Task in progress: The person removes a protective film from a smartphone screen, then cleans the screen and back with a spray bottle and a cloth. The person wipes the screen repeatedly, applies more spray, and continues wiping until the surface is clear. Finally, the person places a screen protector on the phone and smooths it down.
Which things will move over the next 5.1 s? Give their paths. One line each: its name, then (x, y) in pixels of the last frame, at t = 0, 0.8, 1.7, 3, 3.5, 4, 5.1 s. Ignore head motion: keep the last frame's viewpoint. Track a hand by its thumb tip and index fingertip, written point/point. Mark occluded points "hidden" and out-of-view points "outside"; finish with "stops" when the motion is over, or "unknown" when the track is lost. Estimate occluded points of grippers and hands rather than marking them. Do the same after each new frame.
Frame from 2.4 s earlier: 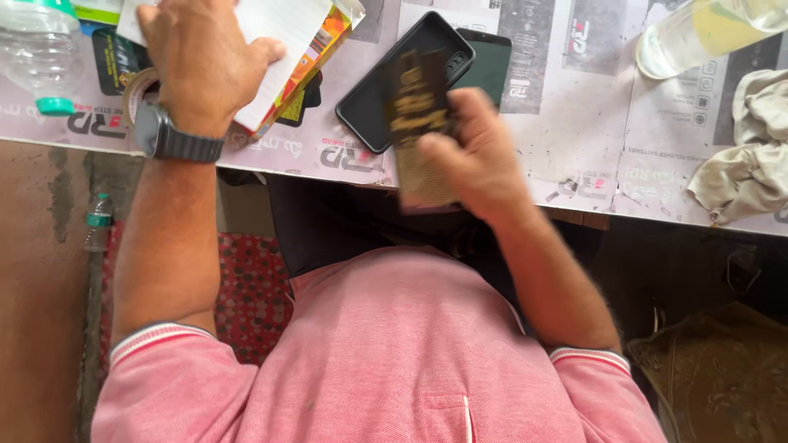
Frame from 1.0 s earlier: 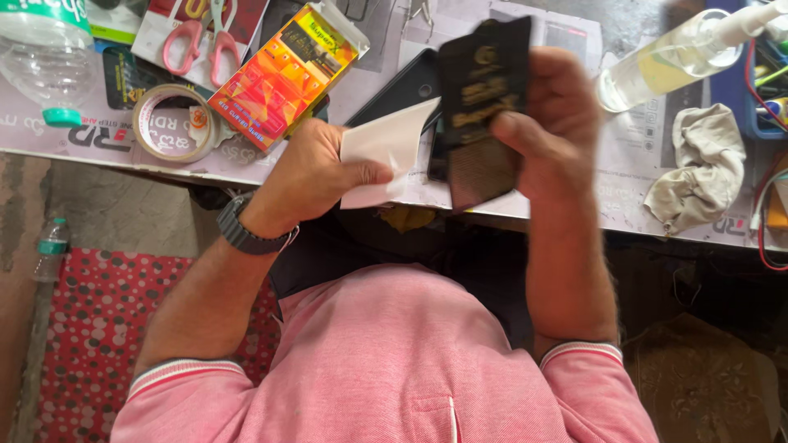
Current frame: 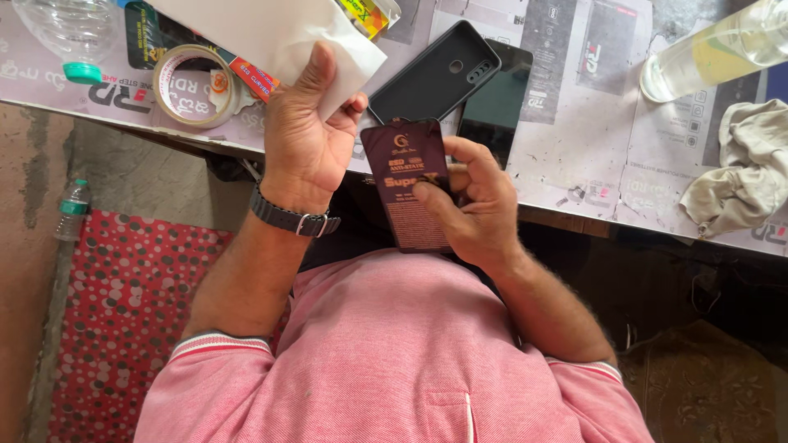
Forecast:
dark screen protector with gold print: (410, 182) (432, 135) (533, 78) (386, 118) (362, 155) hidden hidden
white protective sleeve: (283, 39) (398, 182) (374, 168) (361, 191) (359, 166) hidden (286, 46)
black phone case: (435, 76) (435, 76) (435, 76) (435, 76) (435, 76) (435, 76) (473, 49)
black Oppo smartphone: (497, 101) (497, 101) (497, 101) (497, 101) (497, 101) (503, 106) (547, 103)
left hand: (319, 56)/(332, 43) (396, 157)/(377, 131) (389, 185)/(375, 177) (372, 139)/(375, 152) (360, 99)/(353, 102) unknown
right hand: (424, 189)/(442, 141) (406, 175)/(410, 158) (506, 110)/(517, 81) (428, 119)/(412, 76) (433, 116)/(445, 57) (455, 139)/(525, 77) (551, 122)/(542, 84)

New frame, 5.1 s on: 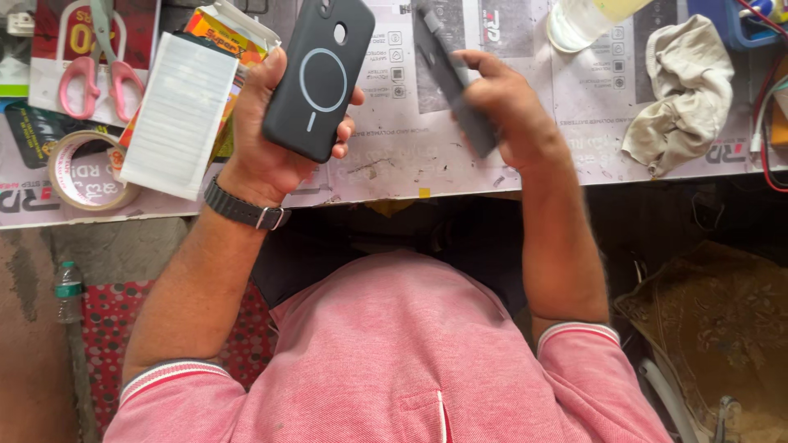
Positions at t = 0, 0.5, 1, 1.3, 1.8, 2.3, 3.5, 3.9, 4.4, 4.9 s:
black phone case: (319, 76) (349, 65) (336, 22) stops
black Oppo smartphone: (453, 80) (453, 84) (459, 105) (467, 90) (428, 82) (436, 112) stops
off-white cleaning cloth: (680, 96) (680, 96) (680, 96) (680, 96) (680, 96) (680, 96) (680, 96) (680, 96) (680, 96) (663, 126)
left hand: (264, 47)/(339, 68) (321, 77)/(311, 30) (299, 56)/(291, 22) (423, 86)/(418, 57) (351, 95)/(328, 55) (398, 102)/(372, 62) (388, 67)/(376, 54) (391, 80)/(379, 70) (393, 79)/(381, 72) (417, 89)/(408, 71)
right hand: (464, 96)/(452, 57) (502, 71)/(423, 70) (499, 100)/(431, 94) (472, 126)/(455, 79) (411, 128)/(462, 67) (473, 101)/(509, 90) (568, 192)/(577, 183) (580, 179)/(584, 168) (601, 152)/(598, 140) (708, 125)/(703, 122)

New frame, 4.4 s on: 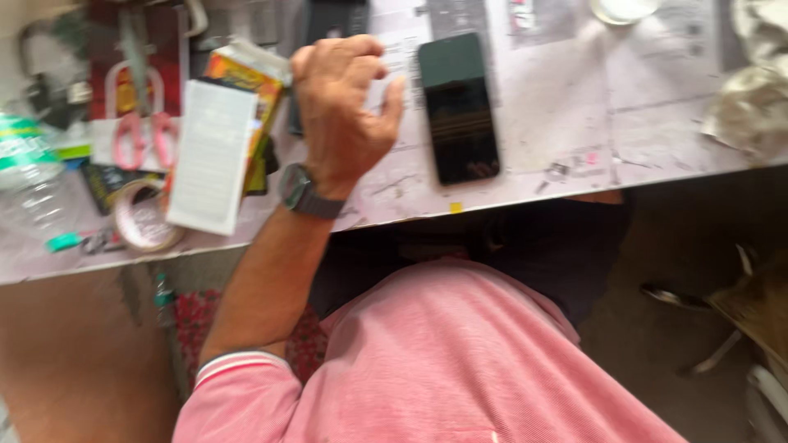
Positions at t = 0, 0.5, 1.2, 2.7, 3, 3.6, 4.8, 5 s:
black Oppo smartphone: (459, 110) (459, 110) (435, 145) (445, 85) (442, 73) (442, 16) (414, 36) (414, 38)
off-white cleaning cloth: (754, 92) (765, 74) (403, 41) (575, 48) (590, 45) (429, 31) (661, 60) (661, 60)
clear spray bottle: (624, 9) (624, 9) (624, 9) (624, 9) (624, 9) (624, 9) (594, 96) (582, 121)
left hand: (397, 80)/(381, 77) (421, 90)/(407, 73) (439, 159)/(403, 106) (485, 96)/(408, 26) (486, 92)/(419, 3) (389, 20)/outside outside outside
right hand: (670, 124)/(666, 108) outside (413, 114)/(402, 64) (568, 87)/(571, 43) (582, 83)/(584, 42) (394, 128)/(423, 28) (660, 68)/outside (661, 86)/outside

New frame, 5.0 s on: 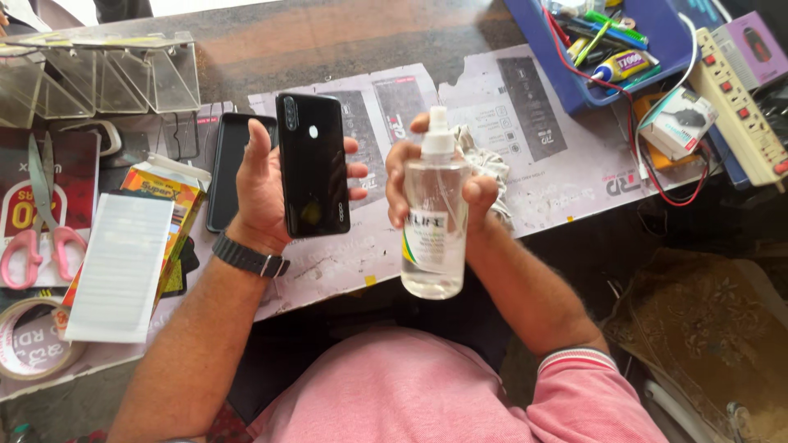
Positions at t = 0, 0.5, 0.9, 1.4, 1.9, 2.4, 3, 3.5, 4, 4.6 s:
black Oppo smartphone: (314, 165) (288, 157) (295, 156) (298, 160) (302, 164) (303, 164) (303, 165) (308, 169) stops
off-white cleaning cloth: (485, 170) (485, 170) (485, 170) (485, 170) (485, 170) (485, 170) (485, 170) (485, 170) (485, 170) (425, 160)
clear spray bottle: (435, 215) (409, 191) (423, 182) (421, 183) (428, 226) (384, 192) (378, 196) (388, 188) (406, 140) (427, 84)
left hand: (245, 124)/(335, 122) (213, 122)/(307, 104) (222, 122)/(315, 106) (233, 125)/(320, 110) (240, 125)/(322, 117) (239, 123)/(324, 119) (241, 124)/(325, 121) (249, 127)/(331, 125) (244, 126)/(333, 126) (246, 127)/(317, 110)
right hand: (471, 190)/(416, 125) (417, 220)/(398, 143) (377, 206)/(434, 144) (383, 212)/(445, 146) (459, 200)/(440, 114) (372, 209)/(361, 140) (368, 211)/(359, 147) (376, 186)/(381, 117) unknown

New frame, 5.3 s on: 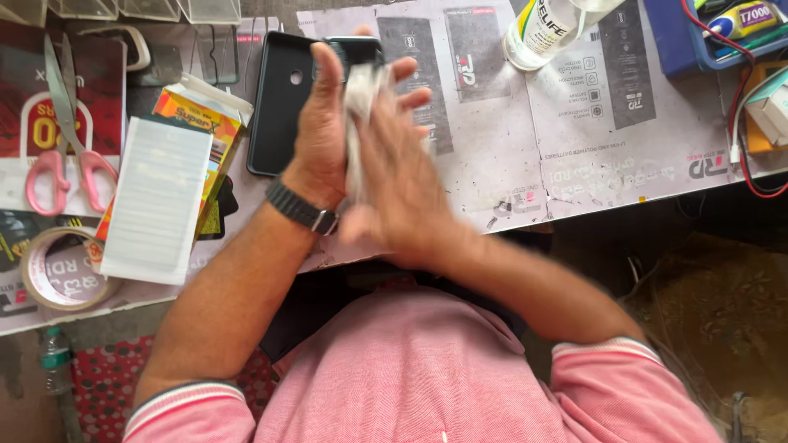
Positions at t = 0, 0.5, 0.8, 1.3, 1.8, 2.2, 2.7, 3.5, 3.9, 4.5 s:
black Oppo smartphone: (355, 68) (363, 97) (359, 76) (405, 79) (390, 87) (334, 106) (345, 110) (377, 94) (370, 139) (368, 85)
off-white cleaning cloth: (362, 111) (382, 153) (383, 81) (422, 200) (417, 211) (394, 205) (355, 88) (353, 87) (383, 41) (355, 123)
left hand: (309, 59)/(377, 35) (326, 61)/(400, 54) (312, 52)/(413, 42) (302, 68)/(353, 29) (313, 55)/(350, 40) (265, 42)/(339, 5) (261, 57)/(363, 12) (272, 52)/(389, 14) (285, 51)/(393, 23) (255, 52)/(384, 20)
right hand: (344, 221)/(369, 107) (353, 254)/(380, 129) (343, 160)/(382, 59) (439, 156)/(437, 119) (434, 155)/(428, 124) (419, 208)/(396, 183) (317, 203)/(346, 86) (319, 203)/(363, 93) (323, 114)/(384, 8) (316, 222)/(340, 93)

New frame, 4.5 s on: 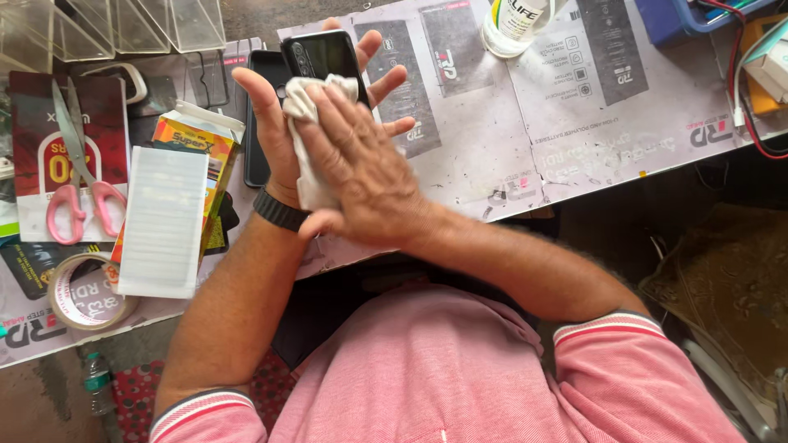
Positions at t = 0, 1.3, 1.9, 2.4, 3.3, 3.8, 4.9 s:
black Oppo smartphone: (332, 92) (346, 155) (311, 55) (329, 89) (355, 139) (354, 138) (305, 57)
off-white cleaning cloth: (315, 129) (311, 54) (310, 104) (315, 64) (347, 30) (325, 54) (328, 83)
left hand: (223, 76)/(338, 30) (274, 63)/(354, 48) (233, 31)/outside (258, 11)/outside (272, 20)/(380, 20) (272, 30)/(374, 5) (241, 19)/(336, 0)
right hand: (299, 227)/(308, 104) (287, 125)/(317, 3) (298, 200)/(310, 58) (303, 173)/(319, 30) (319, 123)/outside (317, 133)/(338, 21) (318, 182)/(338, 53)

